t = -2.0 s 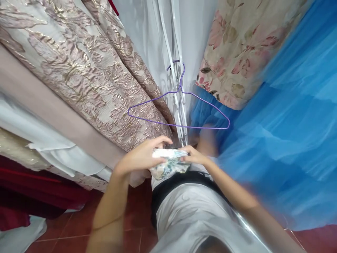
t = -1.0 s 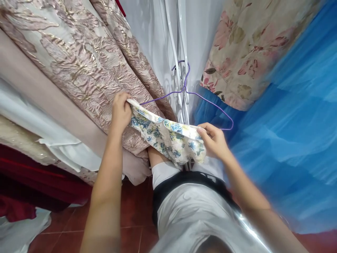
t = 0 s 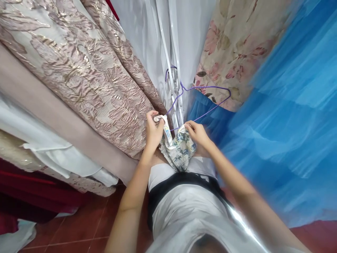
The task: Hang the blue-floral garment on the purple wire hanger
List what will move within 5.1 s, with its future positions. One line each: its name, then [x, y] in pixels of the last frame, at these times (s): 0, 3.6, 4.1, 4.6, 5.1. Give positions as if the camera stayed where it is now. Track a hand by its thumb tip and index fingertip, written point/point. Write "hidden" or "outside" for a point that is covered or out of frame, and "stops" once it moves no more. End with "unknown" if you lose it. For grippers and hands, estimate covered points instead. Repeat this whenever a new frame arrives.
white garment with blue floral print: [179, 149] [167, 136] [169, 140] [170, 137] [176, 131]
purple wire hanger: [192, 102] [164, 98] [167, 101] [169, 103] [169, 103]
left hand: [161, 119]/[160, 114] [168, 139]/[160, 135] unknown
right hand: [186, 125]/[184, 127] [204, 133]/[201, 144] [192, 138]/[192, 148] [180, 147]/[185, 149] [179, 150]/[184, 156]

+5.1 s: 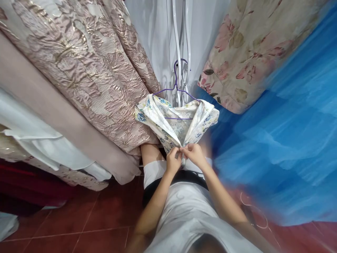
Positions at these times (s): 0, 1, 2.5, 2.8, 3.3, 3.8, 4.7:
white garment with blue floral print: [177, 129] [173, 129] [179, 131] [184, 150] [195, 160] [191, 138] [179, 137]
left hand: [181, 152]/[181, 155] [181, 158]/[185, 157] [137, 120]/[142, 124] [176, 137]/[179, 138] [190, 162]/[192, 156] [160, 146]/[159, 147] [147, 95]/[144, 84]
right hand: [179, 149]/[184, 155] [176, 100]/[176, 109] [172, 154]/[174, 156] [178, 163]/[178, 162] [198, 147]/[197, 148] [217, 96]/[219, 102] [196, 103]/[199, 103]

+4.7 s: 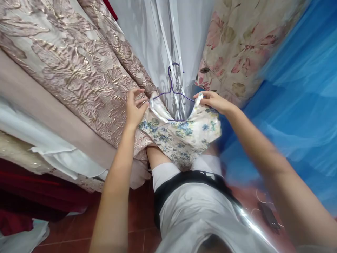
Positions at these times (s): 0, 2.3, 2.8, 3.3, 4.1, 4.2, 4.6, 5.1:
white garment with blue floral print: [182, 137] hidden [180, 130] [180, 130] [180, 127] [180, 127] [182, 126] [179, 127]
purple wire hanger: [172, 103] hidden [180, 102] [183, 96] stops
right hand: [194, 102]/[197, 102] [192, 150]/[189, 155] [187, 148]/[186, 150] [184, 130]/[185, 134] [188, 139]/[188, 142] [187, 142]/[188, 144] [189, 138]/[189, 142] [181, 100]/[184, 108]

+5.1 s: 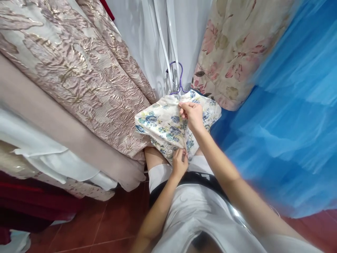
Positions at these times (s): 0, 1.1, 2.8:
white garment with blue floral print: [176, 128] [179, 132] [182, 156]
left hand: [186, 154]/[187, 155] [176, 95]/[175, 101] [188, 134]/[188, 136]
right hand: [178, 101]/[181, 109] [176, 108]/[182, 115] [183, 146]/[183, 153]

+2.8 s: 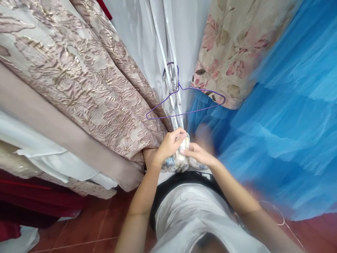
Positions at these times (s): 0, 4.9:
white garment with blue floral print: [179, 159] [130, 182]
right hand: [181, 149]/[181, 155] [136, 216]/[119, 182]

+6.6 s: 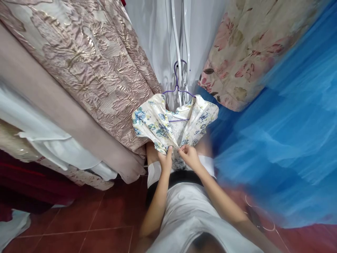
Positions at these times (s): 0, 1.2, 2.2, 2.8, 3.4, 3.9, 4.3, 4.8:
white garment with blue floral print: [175, 130] [176, 129] [176, 128] [173, 127] [177, 130] [175, 125] [185, 134] [192, 160]
left hand: [170, 146]/[161, 141] [180, 153]/[181, 152] [181, 153]/[181, 153] [185, 158]/[185, 159] [178, 103]/[178, 105] [133, 93]/[133, 96] [153, 125]/[155, 127] [196, 151]/[195, 153]
right hand: [179, 150]/[181, 153] [189, 142]/[188, 147] [184, 152]/[183, 155] [175, 102]/[179, 110] [179, 106]/[181, 113] [183, 134]/[186, 139] [183, 145]/[187, 149] [196, 151]/[196, 153]

